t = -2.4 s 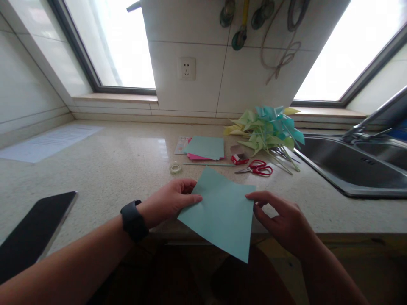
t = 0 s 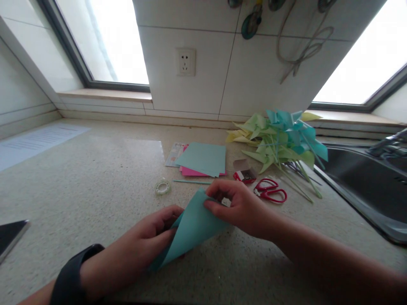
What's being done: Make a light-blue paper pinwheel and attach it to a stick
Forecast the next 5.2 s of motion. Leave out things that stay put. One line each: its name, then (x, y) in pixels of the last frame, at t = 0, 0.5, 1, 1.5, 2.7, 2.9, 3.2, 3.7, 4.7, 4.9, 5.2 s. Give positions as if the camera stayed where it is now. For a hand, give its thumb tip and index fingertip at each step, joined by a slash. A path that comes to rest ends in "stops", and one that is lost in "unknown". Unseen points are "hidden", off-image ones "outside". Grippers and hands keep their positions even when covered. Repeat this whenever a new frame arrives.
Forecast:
light-blue paper sheet: (194, 225) (200, 231) (208, 237) (203, 222) (199, 218) (202, 227) (206, 234) (207, 236) (203, 232) stops
left hand: (187, 228)/(197, 220) (190, 265)/(193, 226) (188, 253)/(189, 234) (185, 236)/(187, 218) (186, 235)/(184, 240) (184, 245)/(180, 250) (179, 259)/(178, 259) (202, 217)/(197, 221) (198, 213)/(197, 206) stops
right hand: (206, 205)/(208, 204) (209, 212)/(209, 202) (207, 208)/(210, 210) (232, 221)/(205, 202) (213, 216)/(208, 213) (212, 218)/(212, 221) (209, 217)/(224, 224) (209, 216)/(221, 226) (207, 211)/(207, 205) stops

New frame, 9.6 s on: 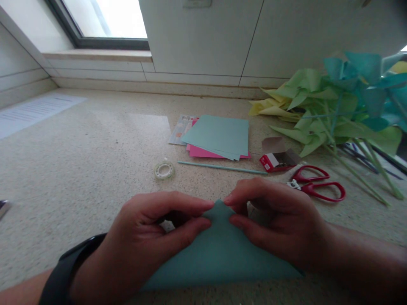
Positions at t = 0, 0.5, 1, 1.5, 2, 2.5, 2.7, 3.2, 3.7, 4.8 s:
light-blue paper sheet: (221, 252) (220, 251) (221, 253) (220, 252) (221, 252) (222, 255) (214, 260) (209, 229) (198, 193) (200, 205)
left hand: (204, 223)/(214, 210) (204, 224)/(217, 209) (204, 224)/(215, 209) (205, 221)/(213, 209) (205, 220)/(216, 211) (211, 229)/(211, 198) (217, 225)/(213, 223) (193, 193)/(183, 211) (176, 164)/(181, 180) (191, 177)/(186, 188)
right hand: (234, 220)/(230, 210) (232, 220)/(230, 210) (231, 222)/(228, 211) (232, 220)/(228, 209) (228, 215)/(225, 205) (224, 211)/(228, 215) (220, 222)/(225, 224) (283, 135)/(258, 158) (342, 157)/(242, 166) (281, 184)/(282, 170)

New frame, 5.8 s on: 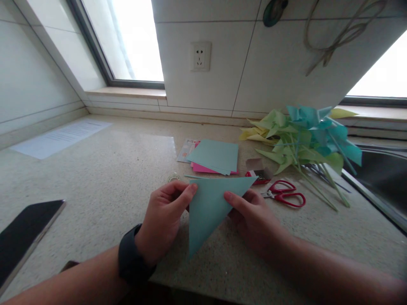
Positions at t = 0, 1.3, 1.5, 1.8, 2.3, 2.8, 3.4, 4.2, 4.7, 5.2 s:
light-blue paper sheet: (211, 202) (209, 201) (209, 199) (208, 204) (214, 240) (214, 240) (215, 244) (234, 239) (243, 246) (251, 252)
left hand: (198, 186)/(196, 197) (196, 182)/(193, 193) (194, 182)/(192, 191) (197, 185)/(194, 195) (213, 212)/(208, 223) (212, 211)/(208, 212) (211, 209)/(207, 213) (215, 216)/(212, 225) (216, 219)/(212, 226) (216, 236)/(219, 223)
right hand: (224, 191)/(223, 188) (216, 202)/(211, 199) (215, 201)/(211, 199) (258, 169)/(253, 169) outside/(203, 244) outside/(189, 252) outside/(190, 257) (247, 238)/(247, 222) (252, 241)/(250, 225) (259, 242)/(256, 225)

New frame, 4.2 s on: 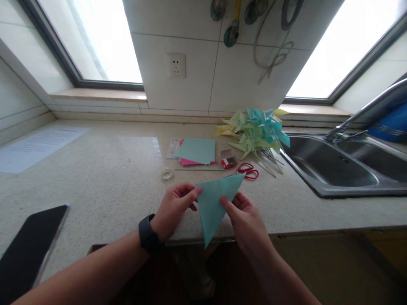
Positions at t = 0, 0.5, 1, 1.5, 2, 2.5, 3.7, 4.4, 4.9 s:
light-blue paper sheet: (214, 200) (220, 203) (225, 205) (225, 207) (225, 206) (224, 208) (221, 209) (223, 208) (225, 210)
left hand: (202, 188)/(200, 196) (203, 191)/(200, 197) (203, 201)/(205, 195) (203, 200)/(205, 196) (201, 207)/(202, 206) (202, 219)/(199, 213) (200, 217)/(197, 217) stops
right hand: (221, 196)/(222, 190) (224, 198)/(224, 192) (228, 198)/(227, 192) (229, 198)/(227, 191) (226, 199)/(228, 191) (225, 201)/(225, 193) (208, 212)/(210, 189) (213, 210)/(218, 181) (210, 212)/(219, 181)

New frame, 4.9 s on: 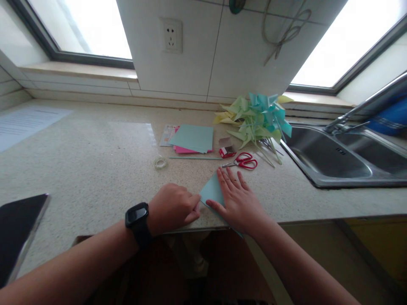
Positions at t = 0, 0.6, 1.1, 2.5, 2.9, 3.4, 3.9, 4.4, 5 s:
light-blue paper sheet: (221, 199) (217, 200) (211, 190) (213, 202) (241, 257) (258, 303) outside outside (221, 223)
left hand: (195, 205)/(192, 205) (191, 198)/(186, 201) (194, 197)/(204, 181) (184, 231)/(192, 213) (205, 268)/(216, 250) outside/(238, 285) outside/(240, 302) (229, 303)/(229, 290) (198, 209)/(201, 206)
right hand: (206, 201)/(216, 170) (230, 220)/(220, 194) (212, 231)/(211, 202) (246, 226)/(241, 216) (276, 261)/(280, 266) (262, 259)/(257, 260) (257, 272)/(254, 277) (263, 237)/(261, 243) (250, 205)/(250, 196)

